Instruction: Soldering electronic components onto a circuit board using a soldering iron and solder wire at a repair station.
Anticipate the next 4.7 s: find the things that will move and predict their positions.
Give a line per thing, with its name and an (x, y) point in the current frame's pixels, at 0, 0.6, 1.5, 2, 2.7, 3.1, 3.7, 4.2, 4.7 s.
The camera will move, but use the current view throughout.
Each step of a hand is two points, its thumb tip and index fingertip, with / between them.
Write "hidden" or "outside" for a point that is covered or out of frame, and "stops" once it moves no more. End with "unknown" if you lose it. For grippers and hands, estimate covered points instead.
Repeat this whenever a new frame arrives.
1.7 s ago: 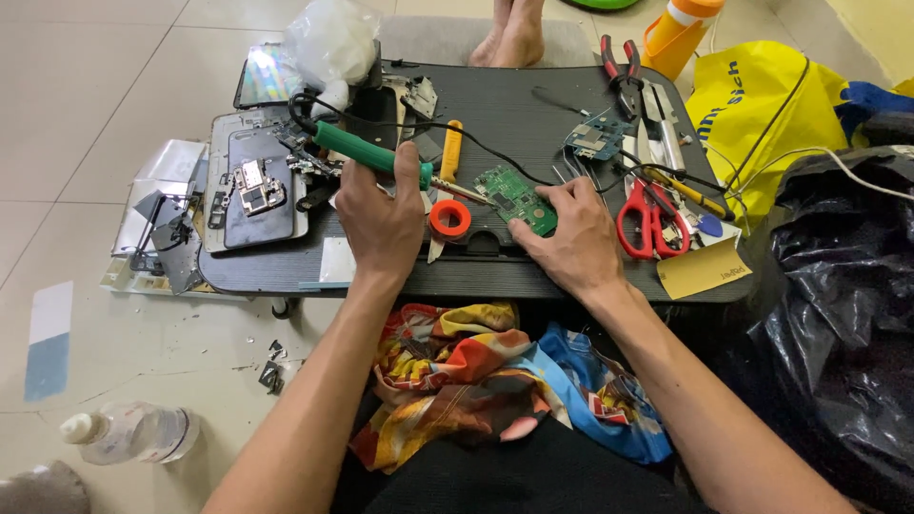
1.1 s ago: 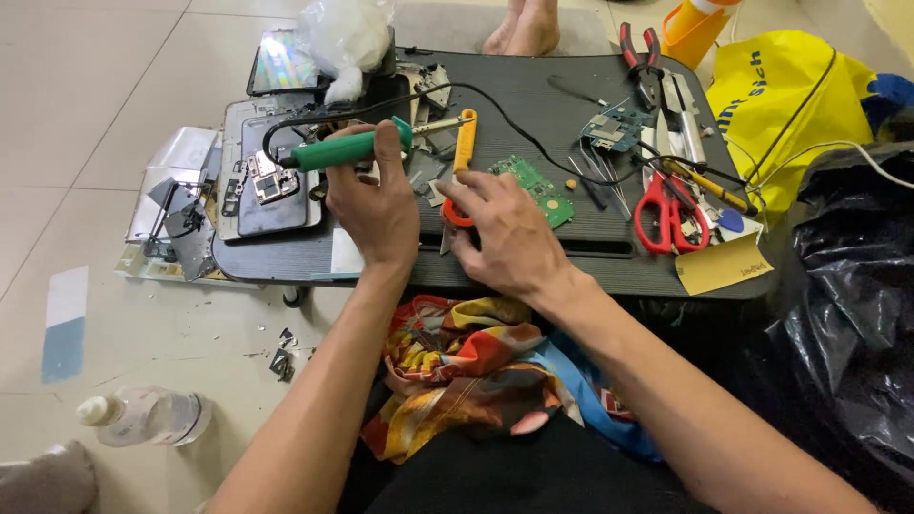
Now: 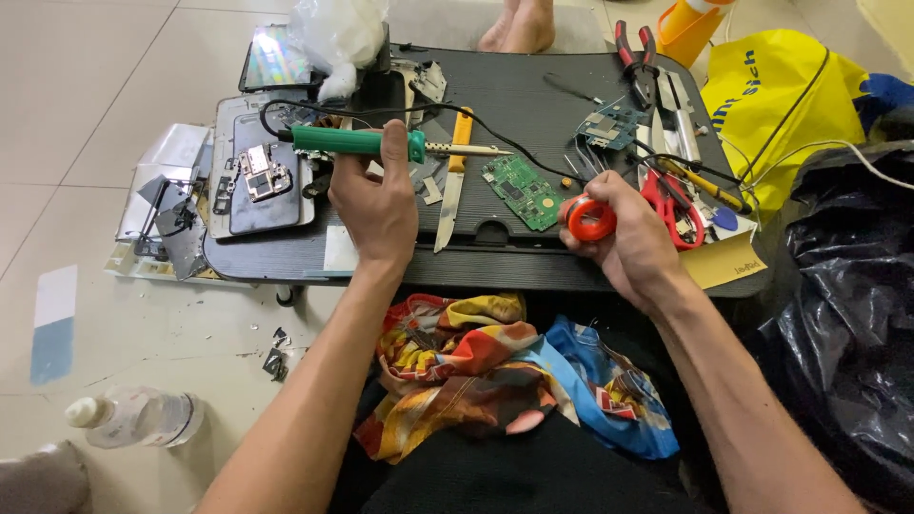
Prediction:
green-handled soldering iron: (380, 144) (386, 143) (404, 147) stops
orange solder wire spool: (590, 220) (611, 237) (580, 206) (580, 210) (577, 213) (574, 214) stops
left hand: (393, 122)/(393, 147) (397, 125)/(397, 143) (423, 130)/(415, 154) (426, 133)/(417, 153) (426, 134)/(417, 157) (420, 130)/(415, 156) (419, 132)/(412, 155) (424, 134)/(414, 155) (427, 134)/(415, 157)
right hand: (592, 179)/(594, 198) (599, 193)/(607, 199) (550, 202)/(553, 201) (551, 211)/(558, 219) (545, 212)/(550, 217) stops

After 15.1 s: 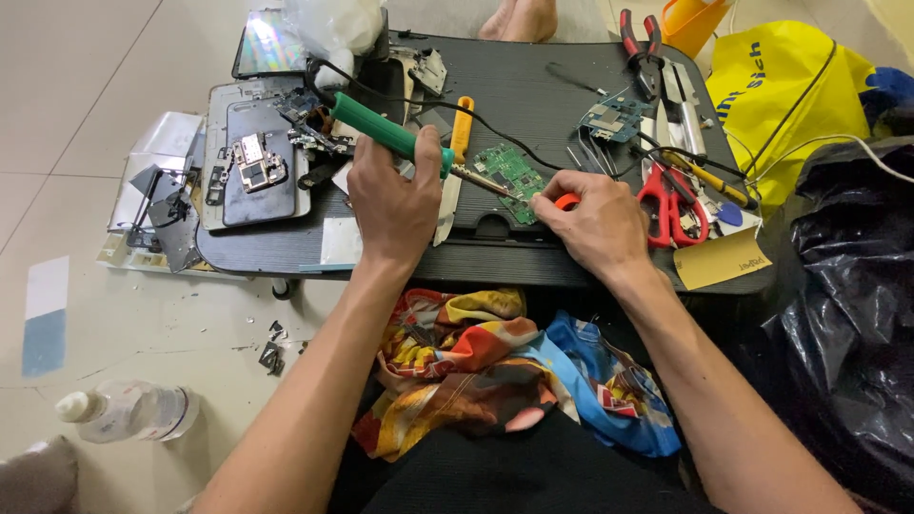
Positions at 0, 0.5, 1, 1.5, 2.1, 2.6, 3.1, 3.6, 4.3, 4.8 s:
left hand: (427, 129)/(416, 146) (427, 128)/(416, 146) (421, 128)/(413, 148) (425, 129)/(416, 149) (435, 131)/(423, 150) (434, 131)/(424, 153) stops

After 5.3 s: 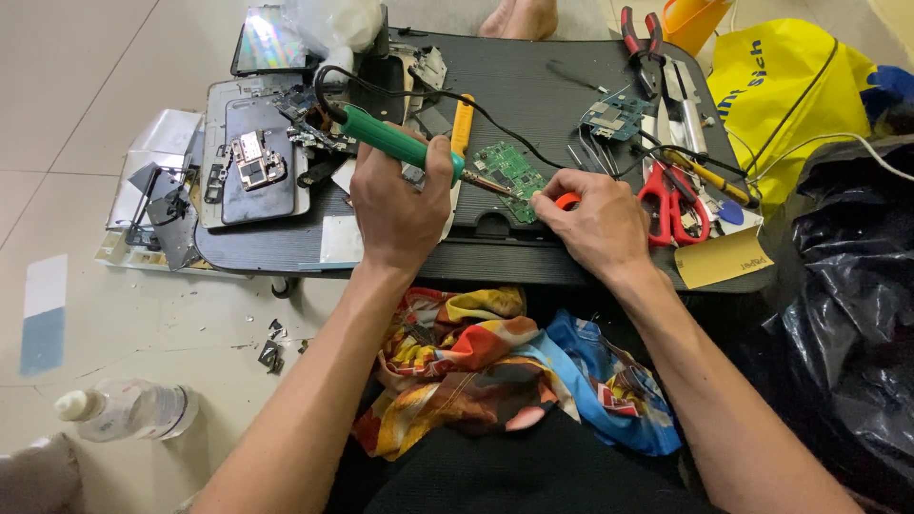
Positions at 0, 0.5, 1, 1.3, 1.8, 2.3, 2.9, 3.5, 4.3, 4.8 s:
green-handled soldering iron: (424, 153) (426, 152) (426, 155) (426, 156) (426, 153) (421, 148) (416, 146) (387, 145) (403, 150) (412, 150)
left hand: (438, 136)/(431, 155) (440, 135)/(432, 157) (441, 138)/(433, 155) (444, 138)/(433, 154) (441, 136)/(433, 155) (435, 131)/(428, 153) (432, 130)/(423, 153) (401, 124)/(400, 149) (420, 135)/(412, 151) (432, 137)/(421, 151)

